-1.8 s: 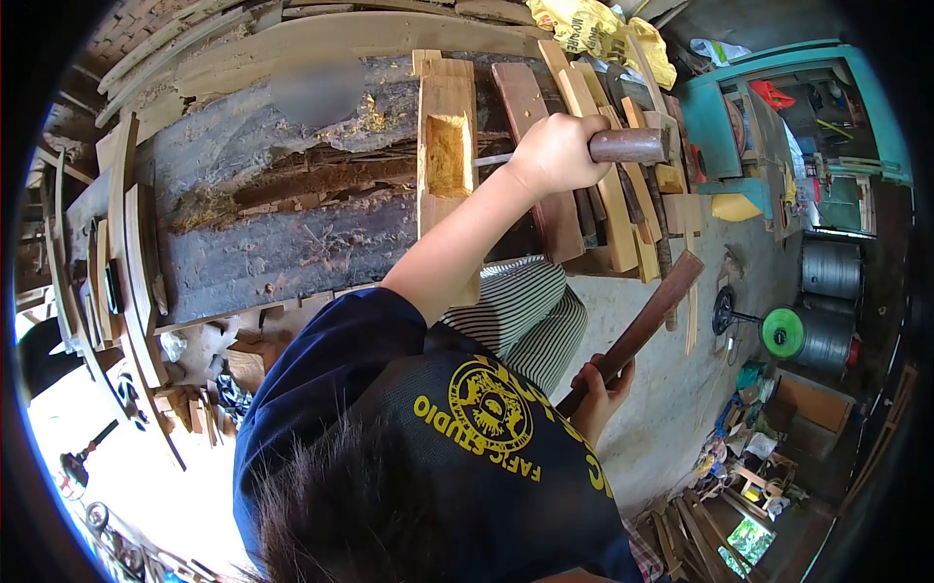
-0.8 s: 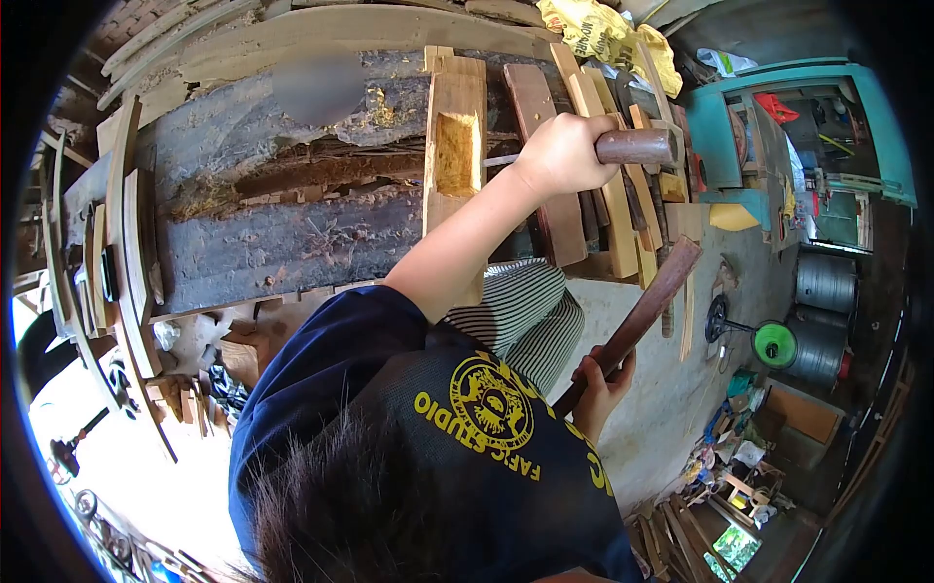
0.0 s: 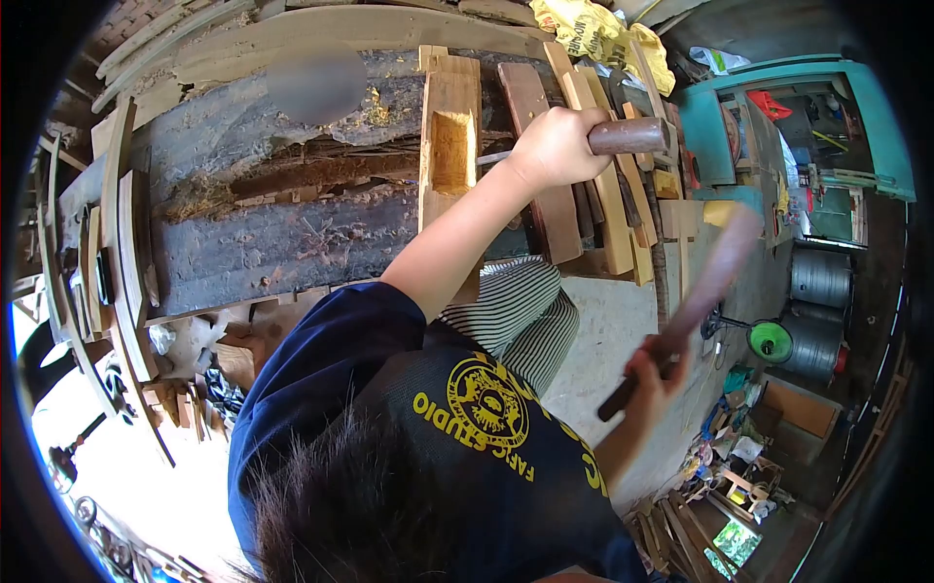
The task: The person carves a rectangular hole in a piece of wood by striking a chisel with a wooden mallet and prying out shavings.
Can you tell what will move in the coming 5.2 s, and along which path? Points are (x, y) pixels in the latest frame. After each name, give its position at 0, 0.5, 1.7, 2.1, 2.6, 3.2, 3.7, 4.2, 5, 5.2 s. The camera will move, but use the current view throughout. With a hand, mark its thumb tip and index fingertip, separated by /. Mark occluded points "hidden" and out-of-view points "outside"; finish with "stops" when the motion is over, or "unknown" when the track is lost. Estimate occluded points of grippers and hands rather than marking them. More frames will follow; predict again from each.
chisel with dark wooden handle: (601, 138) (601, 150) (596, 139) (594, 135) (574, 139) (592, 155) stops
long dark wooden mallet club: (690, 313) (713, 234) (738, 253) (765, 256) (712, 228) (742, 248) (764, 258) (755, 259) (740, 261) (768, 262)
left hand: (602, 152)/(600, 135) (602, 162)/(600, 142) (603, 148)/(598, 132) (599, 146)/(595, 129) (577, 146)/(575, 128) (597, 165)/(594, 145) (601, 169)/(596, 153) unknown
right hand: (638, 353)/(677, 325) (690, 316)/(748, 247) (691, 327)/(749, 272) (700, 332)/(763, 276) (671, 309)/(725, 246) (688, 318)/(747, 265) (702, 326)/(763, 273) (696, 328)/(757, 279) (684, 328)/(746, 280) (709, 328)/(765, 277)

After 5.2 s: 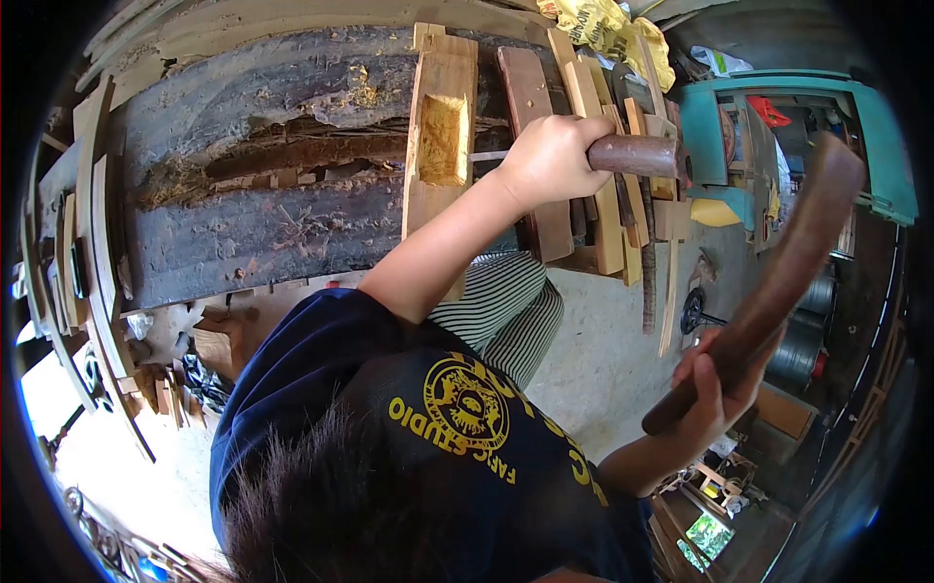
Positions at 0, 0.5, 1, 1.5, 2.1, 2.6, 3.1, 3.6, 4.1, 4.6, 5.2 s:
chisel with dark wooden handle: (601, 154) (594, 141) (594, 140) (593, 138) (590, 136) (581, 138) (568, 158) (552, 154) (526, 260) (583, 260) (597, 196)
long dark wooden mallet club: (773, 291) (774, 278) (769, 278) (718, 259) (717, 249) (736, 238) (782, 272) (762, 287) (712, 331) (704, 364) (699, 349)
left hand: (603, 162)/(601, 141) (599, 153)/(596, 131) (598, 150)/(594, 132) (597, 149)/(594, 132) (593, 147)/(590, 130) (583, 145)/(576, 132) (572, 159)/(565, 143) (564, 144)/(553, 133) (543, 234)/(537, 229) (599, 246)/(591, 240) (605, 193)/(597, 182)
right hand: (709, 354)/(767, 304) (702, 341)/(762, 285) (693, 337)/(755, 281) (675, 340)/(732, 280) (679, 324)/(732, 262) (692, 308)/(738, 245) (738, 332)/(792, 283) (721, 343)/(772, 296) (678, 371)/(722, 335) (672, 394)/(713, 366) (665, 383)/(707, 354)

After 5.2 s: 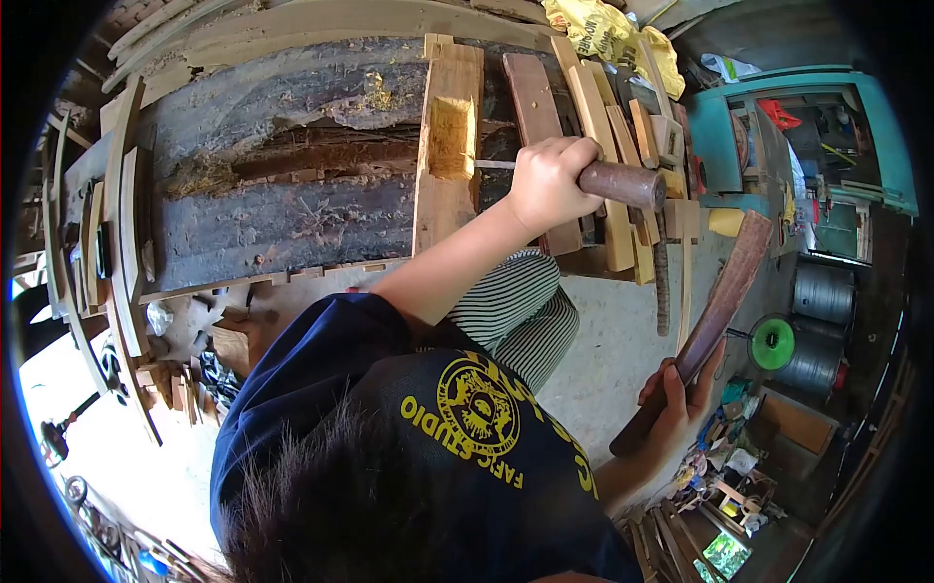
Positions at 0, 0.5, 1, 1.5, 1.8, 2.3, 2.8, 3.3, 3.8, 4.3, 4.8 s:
chisel with dark wooden handle: (593, 178) (600, 138) (587, 129) (595, 138) (585, 137) (586, 143) (593, 145) (602, 163) (601, 164) (410, 74) (378, 98)
long dark wooden mallet club: (708, 332) (744, 311) (773, 252) (799, 219) (709, 202) (691, 208) (706, 201) (746, 235) (731, 265) (652, 336) (621, 343)
light wooden block with rectangular hole: (447, 157) (447, 157) (447, 157) (447, 157) (447, 157) (447, 157) (447, 157) (447, 157) (447, 157) (447, 168) (466, 181)
left hand: (601, 176)/(591, 163) (606, 141)/(593, 127) (600, 132)/(584, 118) (600, 144)/(592, 123) (594, 143)/(586, 125) (600, 146)/(587, 132) (599, 150)/(591, 132) (603, 162)/(596, 151) (599, 163)/(591, 152) (458, 67)/(442, 84) (422, 85)/(406, 93)
right hand: (673, 368)/(717, 339) (698, 352)/(751, 317) (705, 328)/(766, 272) (730, 273)/(804, 224) (687, 266)/(735, 198) (671, 268)/(722, 199) (677, 266)/(728, 203) (696, 279)/(753, 231) (696, 305)/(751, 264) (629, 357)/(667, 332) (597, 373)/(631, 344)

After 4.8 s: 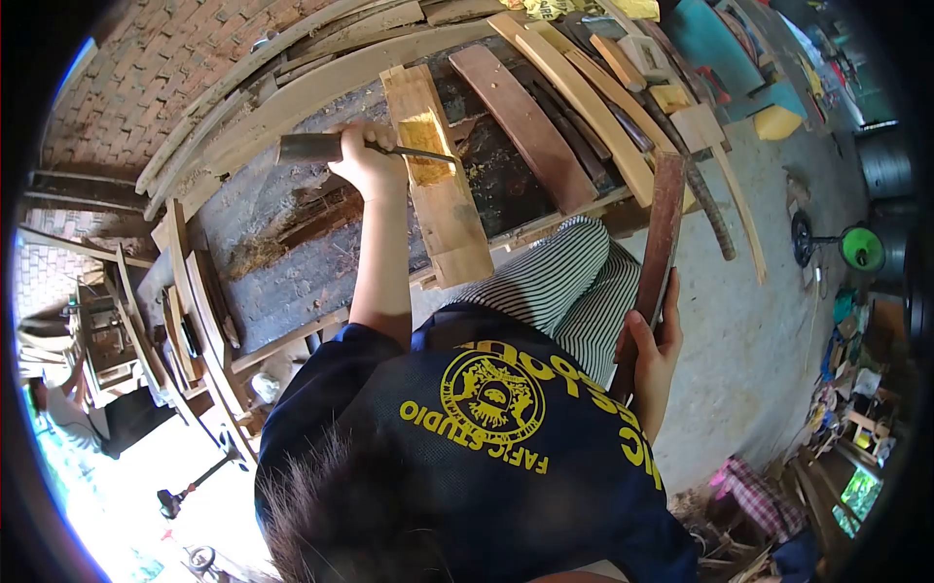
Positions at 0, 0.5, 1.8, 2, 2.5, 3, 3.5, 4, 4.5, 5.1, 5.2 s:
chisel with dark wooden handle: (333, 147) (444, 129) (438, 147) (443, 145) (440, 147) (427, 138) (439, 145) (461, 146) (414, 88) (420, 78) (419, 78)
long dark wooden mallet club: (654, 274) (640, 293) (534, 240) (533, 236) (531, 235) (534, 240) (535, 241) (534, 241) (533, 240) (508, 233) (508, 233)
left hand: (360, 122)/(351, 134) (443, 145)/(434, 122) (455, 165)/(429, 142) (455, 164)/(434, 145) (451, 161)/(429, 151) (442, 161)/(420, 127) (449, 161)/(434, 144) (469, 164)/(446, 139) (426, 102)/(406, 87) (415, 95)/(401, 73) (415, 94)/(401, 74)
right hand: (634, 313)/(669, 273) (612, 331)/(644, 292) (544, 314)/(548, 265) (543, 311)/(548, 262) (542, 308)/(547, 258) (542, 309)/(547, 259) (541, 309)/(546, 260) (540, 309)/(546, 259) (538, 298)/(545, 256) (444, 173)/(446, 155) (443, 174)/(448, 159)

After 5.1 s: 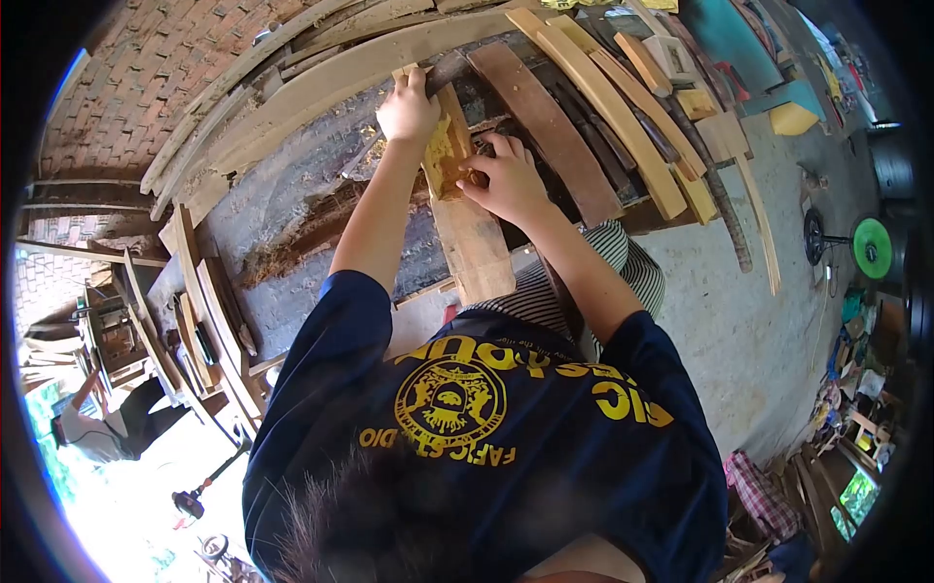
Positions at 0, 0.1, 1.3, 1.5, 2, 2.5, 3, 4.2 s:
chisel with dark wooden handle: (436, 79) (435, 79) (438, 79) (439, 78) (441, 78) (437, 78) (541, 193) (504, 270)
long dark wooden mallet club: (559, 284) (559, 284) (559, 284) (559, 284) (559, 284) (520, 253) (550, 264) (572, 326)
left hand: (432, 97)/(416, 74) (432, 96)/(416, 75) (434, 96)/(421, 77) (429, 96)/(421, 79) (428, 95)/(421, 78) (430, 97)/(419, 79) (534, 203)/(542, 173) (500, 273)/(505, 257)
right hand: (465, 185)/(467, 165) (465, 186)/(469, 169) (465, 189)/(468, 171) (463, 179)/(467, 170) (469, 146)/(477, 141) (532, 203)/(545, 172) (557, 302)/(576, 274) (568, 327)/(578, 314)

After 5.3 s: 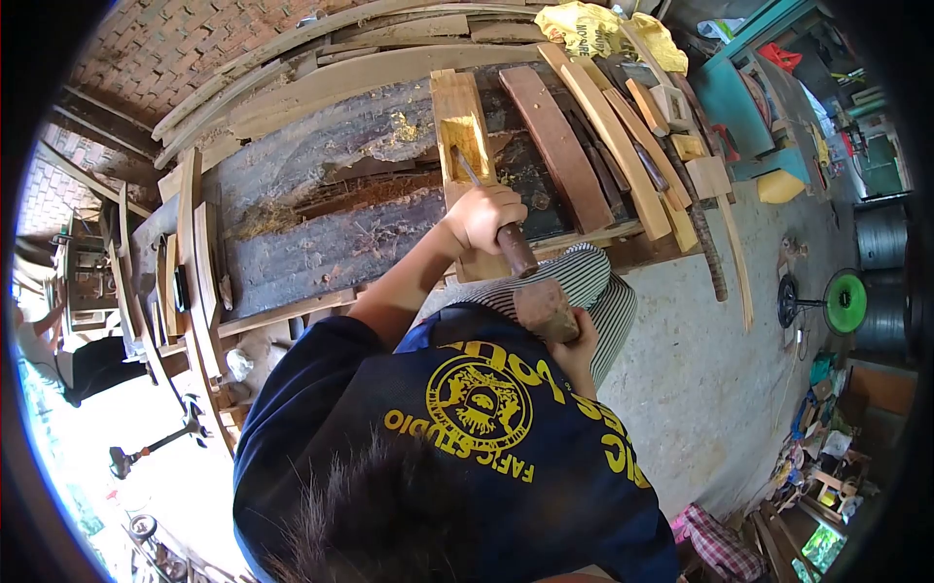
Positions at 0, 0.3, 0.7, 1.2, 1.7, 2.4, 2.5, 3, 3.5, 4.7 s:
chisel with dark wooden handle: (509, 238) (512, 243) (518, 243) (533, 247) (536, 230) (523, 240) (521, 243) (511, 245) stops
long dark wooden mallet club: (549, 313) (548, 312) (550, 258) (543, 229) (535, 225) (598, 249) (601, 263) (530, 299) (517, 291) (546, 314)
left hand: (505, 244)/(515, 221) (506, 247)/(512, 226) (508, 250)/(518, 228) (524, 256)/(530, 235) (528, 236)/(530, 218) (524, 245)/(533, 222) (528, 246)/(531, 226) (518, 246)/(520, 230) stops
right hand: (547, 331)/(563, 316) (548, 332)/(562, 317) (533, 310)/(543, 290) (552, 292)/(547, 258) (555, 273)/(545, 239) (574, 292)/(594, 267) (570, 303)/(592, 278) (532, 318)/(554, 301) (534, 322)/(552, 307) (531, 324)/(550, 311)

